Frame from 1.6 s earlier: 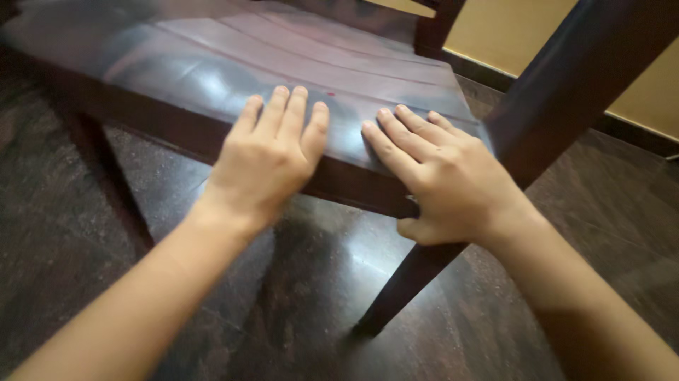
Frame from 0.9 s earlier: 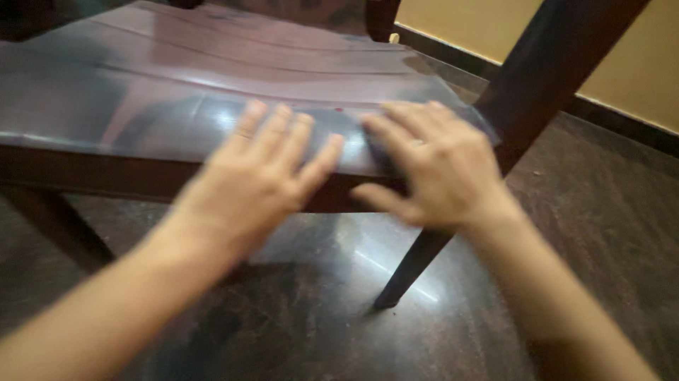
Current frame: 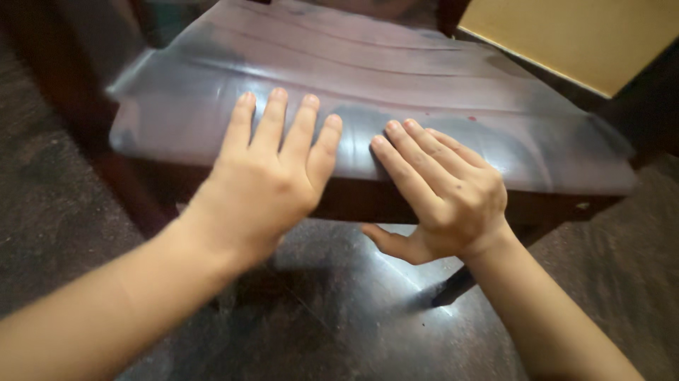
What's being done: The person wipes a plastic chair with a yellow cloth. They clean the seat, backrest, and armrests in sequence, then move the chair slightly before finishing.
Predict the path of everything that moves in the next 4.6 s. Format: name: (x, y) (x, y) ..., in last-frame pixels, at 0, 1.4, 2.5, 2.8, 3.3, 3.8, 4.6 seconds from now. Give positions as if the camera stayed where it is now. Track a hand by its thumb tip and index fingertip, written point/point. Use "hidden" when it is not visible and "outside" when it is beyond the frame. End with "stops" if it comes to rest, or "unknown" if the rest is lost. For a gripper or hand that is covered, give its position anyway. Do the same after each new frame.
yellow cloth: hidden outside (380, 117) (361, 141) (363, 122) (337, 140) (305, 56)
left hand: (291, 175)/(327, 116) (374, 118)/(347, 90) (339, 137)/(326, 115) (299, 126)/(292, 104) (309, 140)/(293, 114) (304, 141)/(288, 117) (286, 120)/(253, 79)
right hand: (362, 212)/(379, 137) (377, 128)/(380, 101) (371, 151)/(362, 141) (333, 164)/(341, 143) (360, 128)/(383, 111) (324, 162)/(327, 130) (315, 77)/(305, 42)

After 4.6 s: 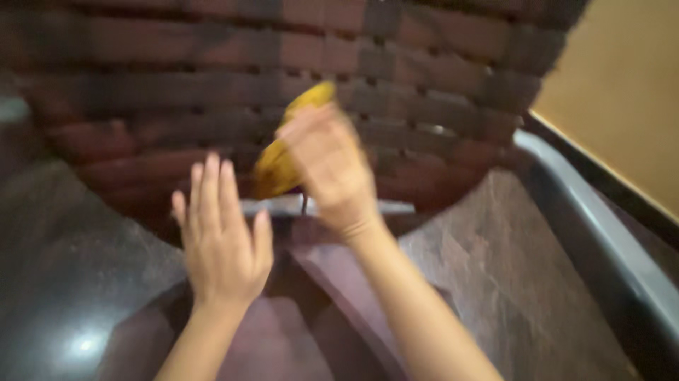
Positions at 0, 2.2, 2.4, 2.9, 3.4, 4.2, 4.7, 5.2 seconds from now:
yellow cloth: (295, 138) outside outside outside outside outside outside outside
left hand: (263, 216)/(224, 170) outside outside outside outside outside outside outside
right hand: (302, 166)/(290, 131) outside outside outside outside outside outside outside

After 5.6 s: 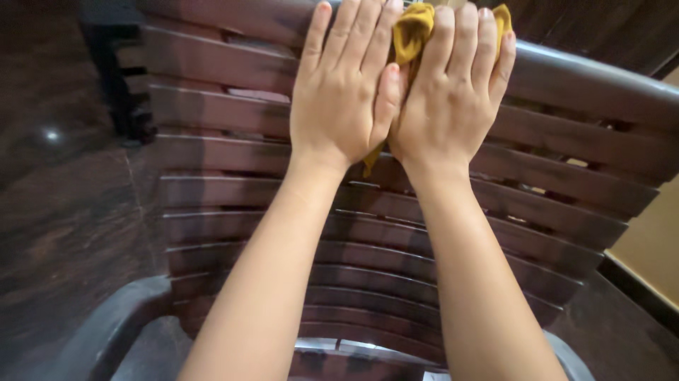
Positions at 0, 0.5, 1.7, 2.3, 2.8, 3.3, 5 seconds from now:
yellow cloth: (422, 37) (421, 42) (384, 140) (439, 131) (468, 166) (409, 155) (386, 129)
left hand: (394, 66)/outside (396, 68)/(388, 5) (349, 146)/(346, 88) (354, 143)/(350, 90) (351, 143)/(348, 94) (350, 144)/(352, 99) (367, 154)/(380, 93)
right hand: (397, 57)/(448, 4) (408, 64)/(453, 4) (386, 152)/(426, 95) (447, 137)/(518, 103) (477, 177)/(495, 152) (420, 170)/(440, 135) (395, 96)/(419, 69)

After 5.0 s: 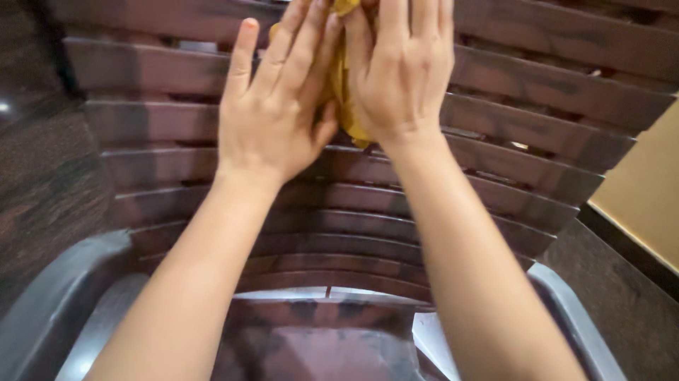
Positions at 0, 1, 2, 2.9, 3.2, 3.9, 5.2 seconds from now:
yellow cloth: (342, 64) (96, 53) (227, 14) outside outside outside outside
left hand: (326, 96)/(330, 21) (117, 120)/(57, 61) (155, 135)/(93, 70) outside outside outside outside
right hand: (346, 23)/outside (101, 80)/(113, 11) outside (431, 25)/outside outside outside outside

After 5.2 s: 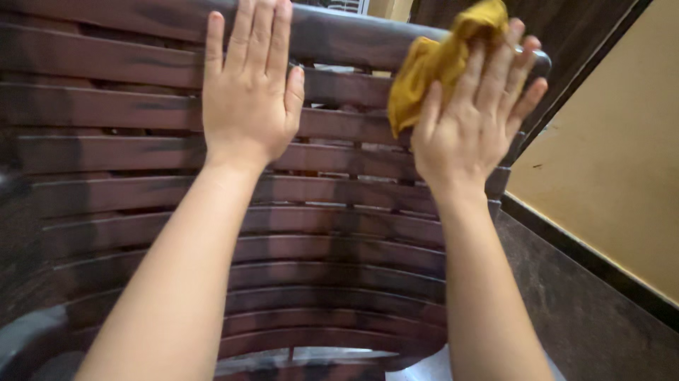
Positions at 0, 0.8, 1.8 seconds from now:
yellow cloth: (443, 66) (385, 105) (287, 78)
left hand: (300, 71)/(281, 2) (278, 133)/(259, 77) (274, 138)/(250, 79)
right hand: (435, 89)/(482, 35) (374, 123)/(418, 79) (268, 89)/(294, 41)

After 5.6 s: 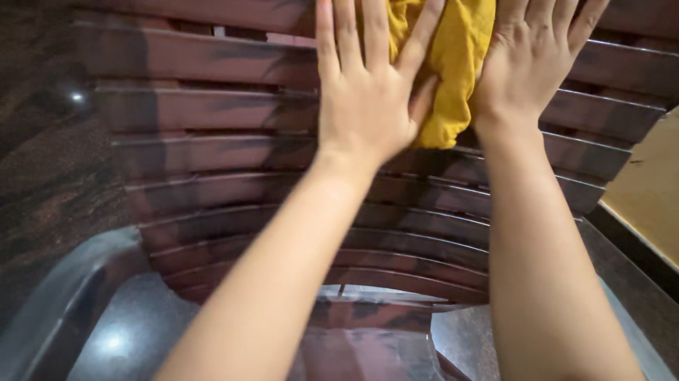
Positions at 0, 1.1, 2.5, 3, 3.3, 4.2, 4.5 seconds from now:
yellow cloth: (451, 58) hidden (484, 70) (345, 67) (445, 53) (294, 153) (316, 55)
right hand: outside (483, 17)/outside (453, 124)/(504, 63) (374, 99)/(381, 36) (465, 47)/outside (298, 176)/(310, 131) (335, 76)/(346, 22)

